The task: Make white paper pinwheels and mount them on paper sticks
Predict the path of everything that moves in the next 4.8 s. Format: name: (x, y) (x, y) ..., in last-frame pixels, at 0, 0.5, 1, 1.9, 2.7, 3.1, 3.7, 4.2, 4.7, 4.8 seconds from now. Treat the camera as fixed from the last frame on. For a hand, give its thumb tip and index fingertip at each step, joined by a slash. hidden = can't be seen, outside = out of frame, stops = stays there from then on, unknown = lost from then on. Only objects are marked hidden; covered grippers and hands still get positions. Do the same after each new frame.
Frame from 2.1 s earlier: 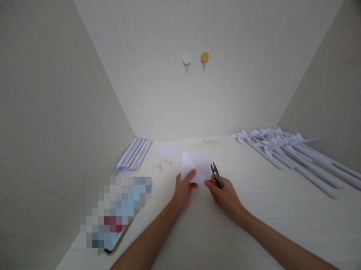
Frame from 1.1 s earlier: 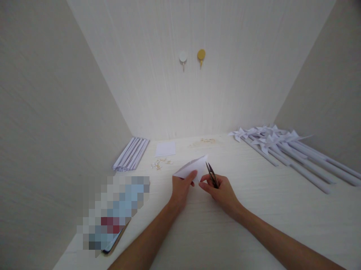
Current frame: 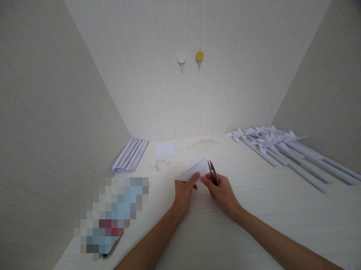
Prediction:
creased white paper square: (193, 170) (193, 170) (177, 163) (181, 165) (187, 167) (196, 165) (188, 164) (188, 166) stops
small metal thread snips: (213, 173) (211, 168) (201, 184) (199, 181) (210, 174) (220, 168) (209, 176) (212, 172) stops
left hand: (199, 173)/(197, 173) (198, 172)/(196, 172) (187, 167)/(186, 166) (189, 169)/(187, 167) (194, 171)/(190, 167) (193, 170)/(194, 171) (199, 173)/(196, 170) (196, 171)/(194, 173) (198, 173)/(197, 174) (198, 173)/(197, 175)
right hand: (201, 177)/(205, 184) (206, 173)/(205, 181) (200, 180)/(202, 195) (199, 180)/(203, 197) (201, 177)/(203, 183) (208, 171)/(212, 176) (199, 181)/(202, 185) (202, 178)/(203, 183) stops

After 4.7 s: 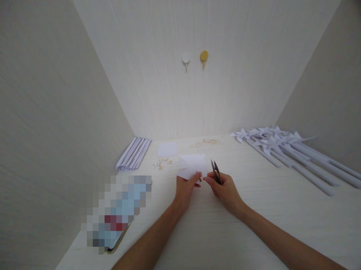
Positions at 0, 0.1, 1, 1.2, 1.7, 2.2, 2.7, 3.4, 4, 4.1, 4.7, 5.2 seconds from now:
creased white paper square: (192, 166) (192, 166) (193, 167) (193, 166) (193, 167) (188, 165) (180, 163) (180, 163) (181, 164) (181, 164) (178, 163) (194, 167)
small metal thread snips: (217, 173) (217, 172) (215, 172) (215, 173) (215, 172) (214, 176) (204, 184) (203, 184) (203, 184) (203, 183) (202, 181) (214, 176)
left hand: (201, 172)/(199, 173) (201, 173)/(200, 174) (202, 174)/(200, 174) (203, 175)/(200, 176) (202, 174)/(200, 176) (198, 170)/(198, 173) (189, 166)/(191, 168) (191, 167)/(192, 169) (191, 167)/(192, 170) (191, 167)/(192, 170) (188, 166)/(189, 167) (203, 173)/(200, 177)
right hand: (204, 177)/(205, 182) (204, 177)/(206, 181) (203, 178)/(209, 182) (203, 179)/(209, 183) (205, 177)/(209, 182) (211, 171)/(208, 180) (203, 179)/(205, 196) (203, 179)/(207, 196) (203, 179)/(207, 197) (203, 179)/(207, 196) (204, 179)/(207, 195) (199, 181)/(206, 187)

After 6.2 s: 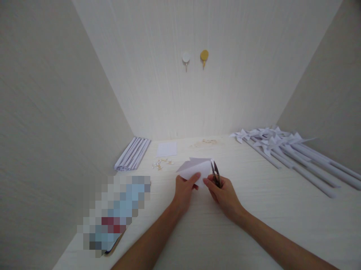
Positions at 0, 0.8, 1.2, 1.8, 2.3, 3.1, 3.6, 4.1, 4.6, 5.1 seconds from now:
creased white paper square: (197, 170) (195, 169) (196, 170) (190, 167) (182, 164) (183, 165) (183, 165) (177, 163) (210, 189) (208, 182)
small metal thread snips: (216, 174) (215, 176) (216, 175) (212, 181) (201, 184) (201, 183) (201, 184) (204, 185) (223, 158) (193, 141)
left hand: (200, 173)/(198, 173) (201, 173)/(198, 174) (202, 175)/(200, 176) (195, 170)/(195, 171) (189, 167)/(189, 166) (190, 168)/(190, 166) (191, 168)/(189, 166) (186, 166)/(186, 166) (209, 195)/(213, 190) (206, 189)/(212, 182)
right hand: (203, 179)/(207, 184) (200, 184)/(205, 185) (202, 180)/(207, 185) (208, 174)/(205, 183) (200, 182)/(206, 201) (201, 182)/(205, 200) (201, 182)/(206, 198) (203, 182)/(207, 199) (221, 157)/(219, 162) (192, 142)/(193, 143)

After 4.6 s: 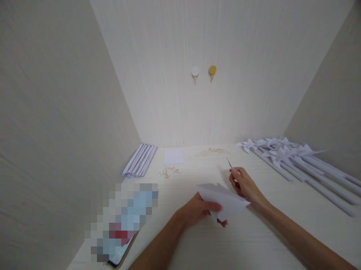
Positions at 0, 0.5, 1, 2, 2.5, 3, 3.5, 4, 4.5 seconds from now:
creased white paper square: (222, 201) (219, 193) (212, 185) (193, 173) (200, 177) (201, 177) (199, 177) (199, 176) (202, 173)
small metal thread snips: (232, 169) (199, 149) (197, 150) (200, 152) stops
left hand: (222, 207)/(225, 202) (218, 200)/(223, 193) (213, 192)/(217, 188) (201, 177)/(200, 174) (207, 182)/(207, 184) (207, 183)/(206, 184) (203, 180)/(202, 178) (206, 180)/(203, 180) (198, 175)/(196, 180)
right hand: (231, 168)/(228, 173) (199, 150)/(200, 151) (197, 151)/(197, 153) (210, 170)/(212, 172) (210, 184)/(211, 191) (208, 189)/(209, 192) (206, 193)/(209, 193) (205, 190)/(209, 195) (211, 184)/(214, 188)

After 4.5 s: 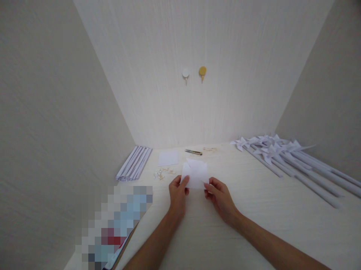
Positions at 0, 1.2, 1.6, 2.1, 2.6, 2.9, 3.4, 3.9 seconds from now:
creased white paper square: (195, 173) (191, 174) (188, 173) (195, 174) (193, 174) (195, 181) (193, 180) (193, 178)
left hand: (190, 176)/(189, 181) (197, 180)/(196, 183) (195, 178)/(194, 181) (201, 183)/(199, 181) (193, 177)/(189, 183) (199, 184)/(197, 181) (197, 181)/(195, 180) (196, 180)/(194, 179)
right hand: (203, 184)/(206, 188) (195, 192)/(197, 196) (198, 193)/(199, 194) (198, 192)/(199, 194) (200, 188)/(202, 192) (207, 178)/(210, 186) (199, 189)/(201, 192) (197, 193)/(202, 197)

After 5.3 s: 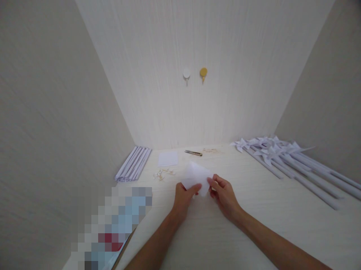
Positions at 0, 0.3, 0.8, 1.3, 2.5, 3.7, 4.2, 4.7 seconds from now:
creased white paper square: (197, 178) (191, 175) (190, 176) (188, 176) (188, 173) (199, 184) (199, 190) (199, 190)
left hand: (200, 184)/(198, 189) (196, 181)/(195, 184) (196, 182)/(195, 184) (194, 180)/(192, 183) (194, 179)/(193, 182) (199, 184)/(199, 184) (199, 188)/(198, 191) (199, 189)/(198, 192)
right hand: (206, 179)/(210, 187) (199, 188)/(204, 198) (198, 194)/(201, 199) (197, 194)/(201, 199) (201, 190)/(197, 186) (202, 185)/(205, 187) (202, 188)/(204, 191) (202, 189)/(204, 191)

